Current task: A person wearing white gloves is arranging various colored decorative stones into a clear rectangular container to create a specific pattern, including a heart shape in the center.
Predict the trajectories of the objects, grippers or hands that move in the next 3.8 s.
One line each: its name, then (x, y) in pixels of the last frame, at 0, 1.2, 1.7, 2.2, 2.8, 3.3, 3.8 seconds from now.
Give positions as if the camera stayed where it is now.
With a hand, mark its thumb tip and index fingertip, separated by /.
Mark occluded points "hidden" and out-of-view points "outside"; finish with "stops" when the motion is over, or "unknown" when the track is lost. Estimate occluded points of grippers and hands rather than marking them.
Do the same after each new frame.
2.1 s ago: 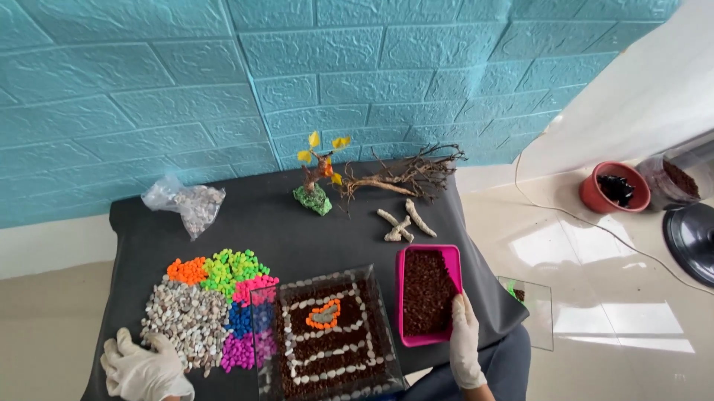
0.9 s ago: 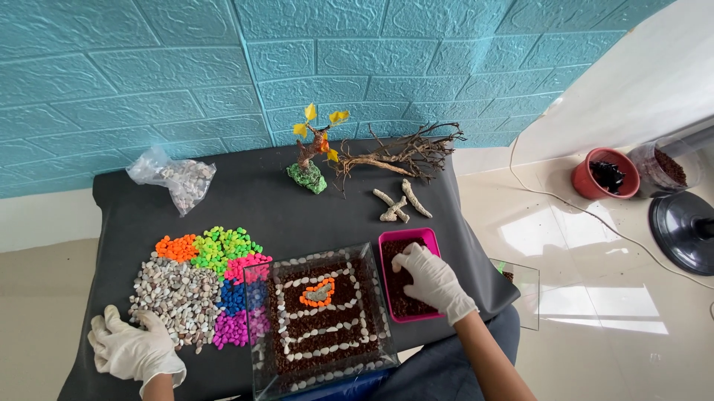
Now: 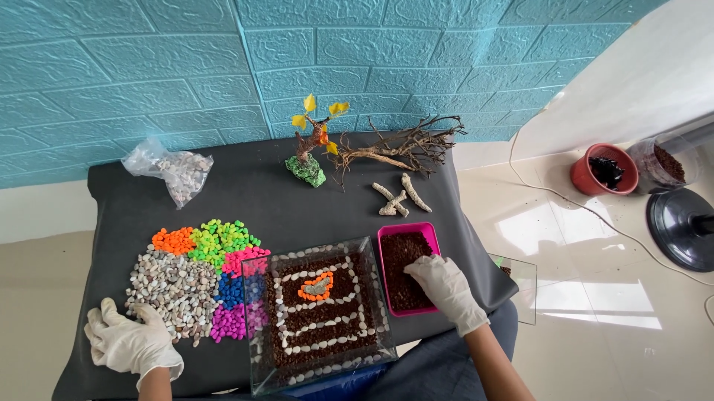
right hand: (414, 275)/(408, 270) (430, 270)/(424, 261) (393, 272)/(389, 256) (416, 266)/(410, 241) (419, 299)/(415, 287) (419, 298)/(417, 276) (417, 292)/(417, 269)

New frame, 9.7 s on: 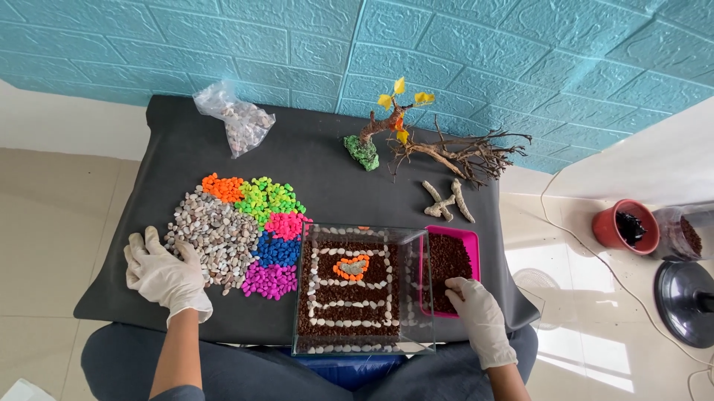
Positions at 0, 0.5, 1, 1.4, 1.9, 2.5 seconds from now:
right hand: (450, 295)/(449, 285) (453, 294)/(451, 283) (456, 281)/(452, 276) (477, 277)/(468, 272) (380, 268)/(385, 273) (383, 267)/(389, 276)

